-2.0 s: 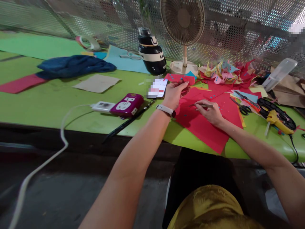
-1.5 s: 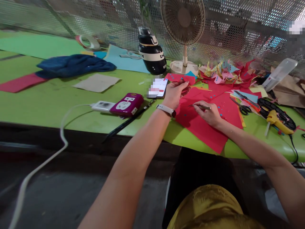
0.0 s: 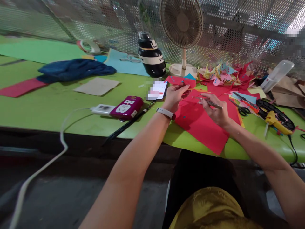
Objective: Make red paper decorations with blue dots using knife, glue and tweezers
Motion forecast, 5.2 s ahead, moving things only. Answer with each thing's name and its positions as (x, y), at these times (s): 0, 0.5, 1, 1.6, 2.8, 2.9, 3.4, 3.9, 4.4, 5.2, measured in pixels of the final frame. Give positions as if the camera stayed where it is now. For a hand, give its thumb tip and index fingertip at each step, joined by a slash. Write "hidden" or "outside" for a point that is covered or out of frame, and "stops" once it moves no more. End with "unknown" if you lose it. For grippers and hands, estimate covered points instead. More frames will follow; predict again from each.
red paper decoration with blue dots: (181, 81) (188, 84) (189, 84) (189, 84) (192, 84) (192, 84) (192, 84) (193, 84) (193, 84) (196, 88)
metal tweezers: (211, 103) (216, 96) (216, 96) (216, 96) (223, 89) (223, 89) (223, 88) (223, 88) (224, 88) (220, 92)
left hand: (190, 86)/(186, 87) (202, 92)/(200, 92) (202, 93)/(200, 92) (202, 93)/(200, 92) (201, 93)/(200, 91) (201, 94)/(199, 92) (202, 93)/(200, 92) (202, 94)/(200, 94) (203, 94)/(200, 94) (205, 97)/(202, 94)
right hand: (201, 101)/(198, 96) (210, 94)/(206, 90) (210, 94)/(206, 91) (210, 95)/(207, 93) (220, 82)/(220, 83) (220, 82)/(221, 83) (222, 81)/(221, 83) (223, 80)/(222, 83) (224, 80)/(222, 83) (208, 92)/(208, 88)

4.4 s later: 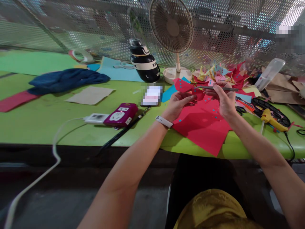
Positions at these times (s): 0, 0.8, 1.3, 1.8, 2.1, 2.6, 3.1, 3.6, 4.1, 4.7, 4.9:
red paper decoration with blue dots: (186, 87) (189, 91) (188, 92) (187, 92) (188, 92) (190, 91) (193, 90) stops
metal tweezers: (217, 89) (213, 93) (210, 96) (210, 96) (211, 96) (212, 95) (214, 93) (215, 92) (211, 92) (212, 93) (210, 94)
right hand: (216, 82)/(215, 84) (201, 94)/(201, 90) (200, 98)/(199, 92) (200, 98)/(199, 92) (200, 98)/(200, 92) (200, 97)/(202, 90) (203, 94)/(204, 88) (206, 91)/(205, 87) (197, 99)/(201, 85) (203, 93)/(201, 88) (199, 97)/(200, 89)

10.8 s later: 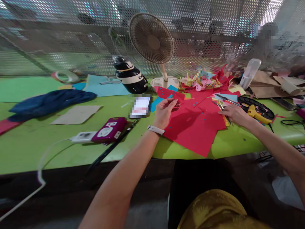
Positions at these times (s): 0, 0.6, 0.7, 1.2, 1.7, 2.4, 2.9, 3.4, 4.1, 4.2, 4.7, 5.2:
red paper decoration with blue dots: (170, 94) (171, 94) (171, 94) (172, 94) (174, 95) (177, 96) stops
metal tweezers: (221, 107) (222, 116) stops
yellow hot glue gun: (258, 114) (255, 114) (254, 114) (253, 112) (236, 110) (202, 105) stops
left hand: (178, 100)/(177, 100) (179, 101)/(177, 101) (179, 101)/(178, 101) (179, 100)/(178, 101) (182, 101)/(180, 102) (185, 103)/(184, 105) stops
right hand: (224, 113)/(217, 113) (256, 120)/(256, 114) (257, 119)/(256, 116) (254, 115)/(258, 111) unknown

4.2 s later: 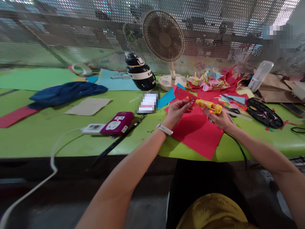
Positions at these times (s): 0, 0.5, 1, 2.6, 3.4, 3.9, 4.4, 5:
red paper decoration with blue dots: (185, 95) (185, 95) (185, 95) (183, 94) (169, 88) (159, 85) (154, 84) (156, 84)
yellow hot glue gun: (210, 106) (210, 106) (210, 106) (209, 107) (228, 97) (266, 113) (267, 118) (267, 118)
large red paper sheet: (197, 131) (197, 131) (197, 131) (197, 131) (197, 131) (197, 131) (197, 131) (190, 126)
left hand: (193, 103)/(192, 104) (192, 103)/(192, 104) (193, 103)/(192, 104) (192, 104)/(192, 105) (181, 94)/(179, 95) (168, 87)/(166, 89) (163, 85)/(162, 88) (165, 86)/(164, 88)
right hand: (202, 111)/(203, 110) (202, 111)/(202, 109) (201, 111)/(202, 111) (202, 112)/(201, 109) (223, 101)/(229, 99) (260, 118)/(266, 111) (227, 138)/(221, 126) (204, 155)/(198, 134)

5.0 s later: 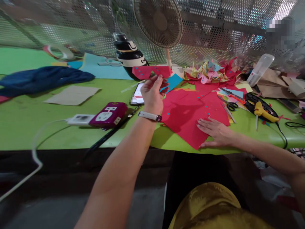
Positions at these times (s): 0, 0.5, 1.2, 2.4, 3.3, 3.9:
red paper decoration with blue dots: (152, 72) (153, 72) (148, 70) (155, 74) (161, 77) (159, 75)
metal tweezers: (229, 112) (229, 112) hidden hidden (231, 115) (250, 102)
large red paper sheet: (189, 118) (189, 122) (198, 96) (204, 97) (207, 96) (207, 96)
left hand: (161, 75)/(161, 78) (163, 74)/(162, 77) (158, 73)/(158, 75) (167, 77)/(165, 79) (175, 79)/(168, 86) (170, 79)/(168, 81)
right hand: (202, 148)/(196, 128) (203, 139)/(196, 131) (219, 102)/(213, 99) (197, 105)/(194, 95) (232, 108)/(232, 108) (250, 99)/(235, 98)

